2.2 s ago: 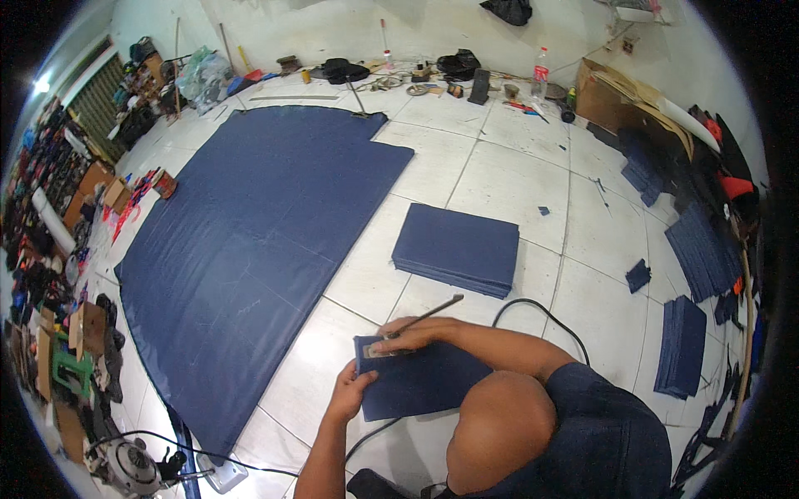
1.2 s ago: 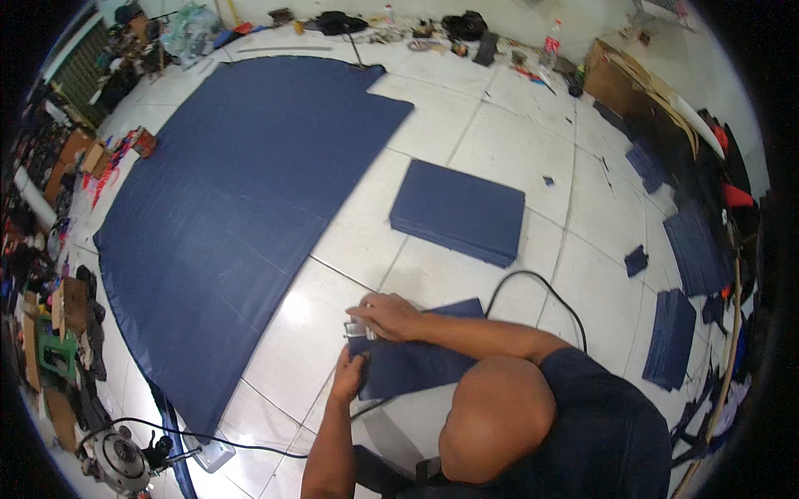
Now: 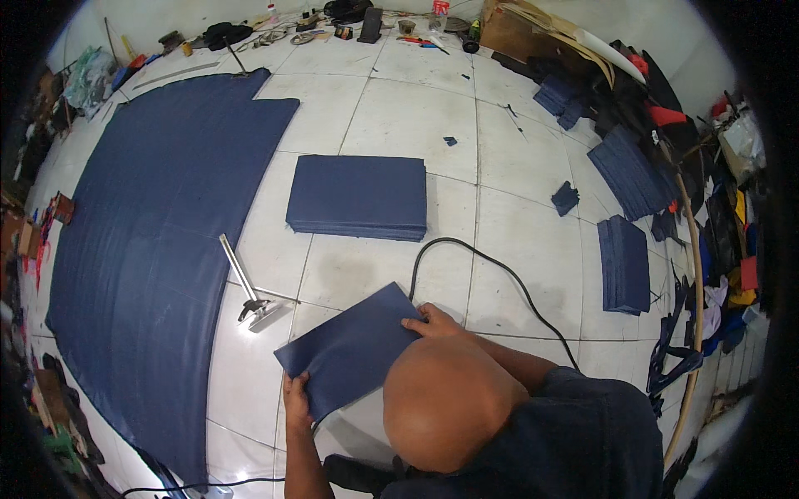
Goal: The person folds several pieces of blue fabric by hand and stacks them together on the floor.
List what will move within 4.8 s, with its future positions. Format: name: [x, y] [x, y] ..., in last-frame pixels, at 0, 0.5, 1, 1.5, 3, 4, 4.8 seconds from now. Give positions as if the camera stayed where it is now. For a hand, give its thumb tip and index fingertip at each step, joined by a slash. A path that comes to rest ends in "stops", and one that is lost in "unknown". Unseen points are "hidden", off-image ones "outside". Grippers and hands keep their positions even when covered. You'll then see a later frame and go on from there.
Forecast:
rectangular blue fabric piece: [351, 349] [362, 325] [396, 192] [418, 143] [365, 183] [365, 187] [440, 127]
stack of blue fabric rectangles: [358, 196] [358, 196] [358, 196] [358, 196] [358, 196] [372, 190] [441, 132]
left hand: [307, 375]/[304, 360] [287, 346]/[283, 328] [213, 293]/[203, 274] [178, 411]/[172, 399] [206, 411]/[197, 401] [315, 213]/[312, 229] [399, 132]/[390, 150]
right hand: [406, 324]/[418, 315] [412, 314]/[409, 290] [451, 205]/[444, 185] [467, 162]/[463, 145] [409, 182]/[414, 185] [499, 214]/[512, 208] [499, 214]/[509, 209]

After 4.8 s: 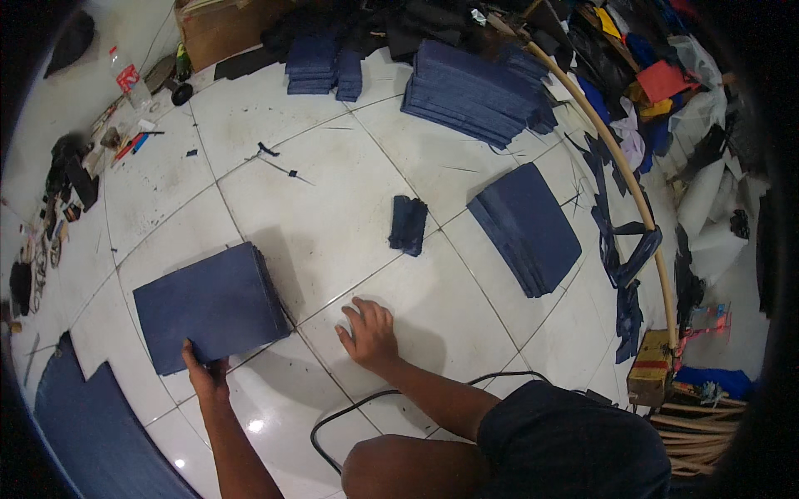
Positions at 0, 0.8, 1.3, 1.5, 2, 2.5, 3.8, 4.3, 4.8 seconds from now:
left hand: [183, 343]/[196, 340] outside/[318, 498] outside outside outside outside outside stops
right hand: [342, 329]/[349, 309] [334, 326]/[341, 306] [306, 334]/[311, 318] outside outside/[291, 489] outside/[302, 479] outside/[300, 479] outside/[297, 484] [305, 498]/[298, 477]

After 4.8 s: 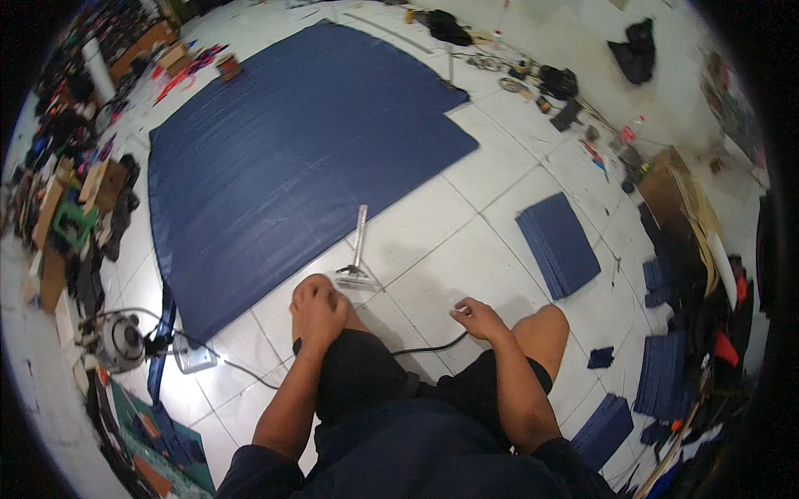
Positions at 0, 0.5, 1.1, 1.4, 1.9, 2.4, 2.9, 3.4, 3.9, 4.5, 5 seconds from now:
right hand: [452, 314]/[459, 309] [452, 316]/[460, 310] [453, 318]/[460, 313] [453, 317]/[460, 312] [451, 317]/[459, 311] [447, 318]/[455, 311] [444, 320]/[452, 311] [436, 321]/[445, 311] [433, 322]/[441, 312] stops

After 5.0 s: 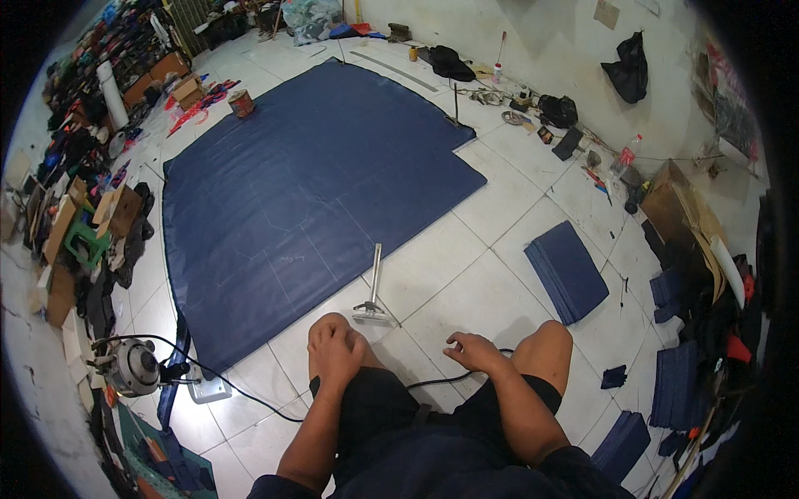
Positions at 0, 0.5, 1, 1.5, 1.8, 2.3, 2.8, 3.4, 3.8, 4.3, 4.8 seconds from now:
left hand: [358, 342]/[347, 328] [360, 345]/[347, 335] [360, 343]/[348, 334] [359, 342]/[347, 330] [358, 341]/[346, 330] [356, 340]/[344, 329] [351, 339]/[341, 328] [356, 341]/[342, 330] [358, 341]/[344, 331] [355, 338]/[345, 331] [394, 292]/[382, 279]

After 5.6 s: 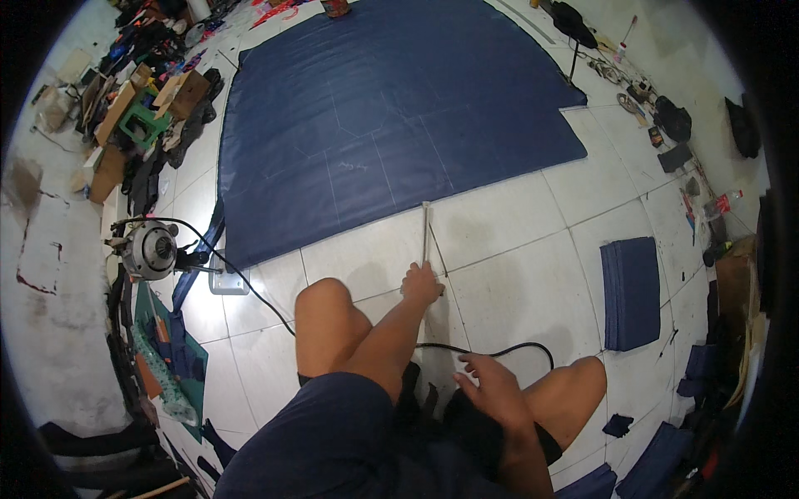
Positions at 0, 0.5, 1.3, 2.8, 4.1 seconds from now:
metal fabric clamp with long rod: [424, 258] [414, 292] [285, 346] hidden [163, 411]
left hand: [439, 290]/[424, 271] [422, 329]/[411, 305] [317, 371]/[289, 347] [177, 432]/[161, 437] [202, 422]/[169, 408]
right hand: [460, 376]/[466, 359] [467, 334]/[468, 314] [508, 280]/[529, 265] stops

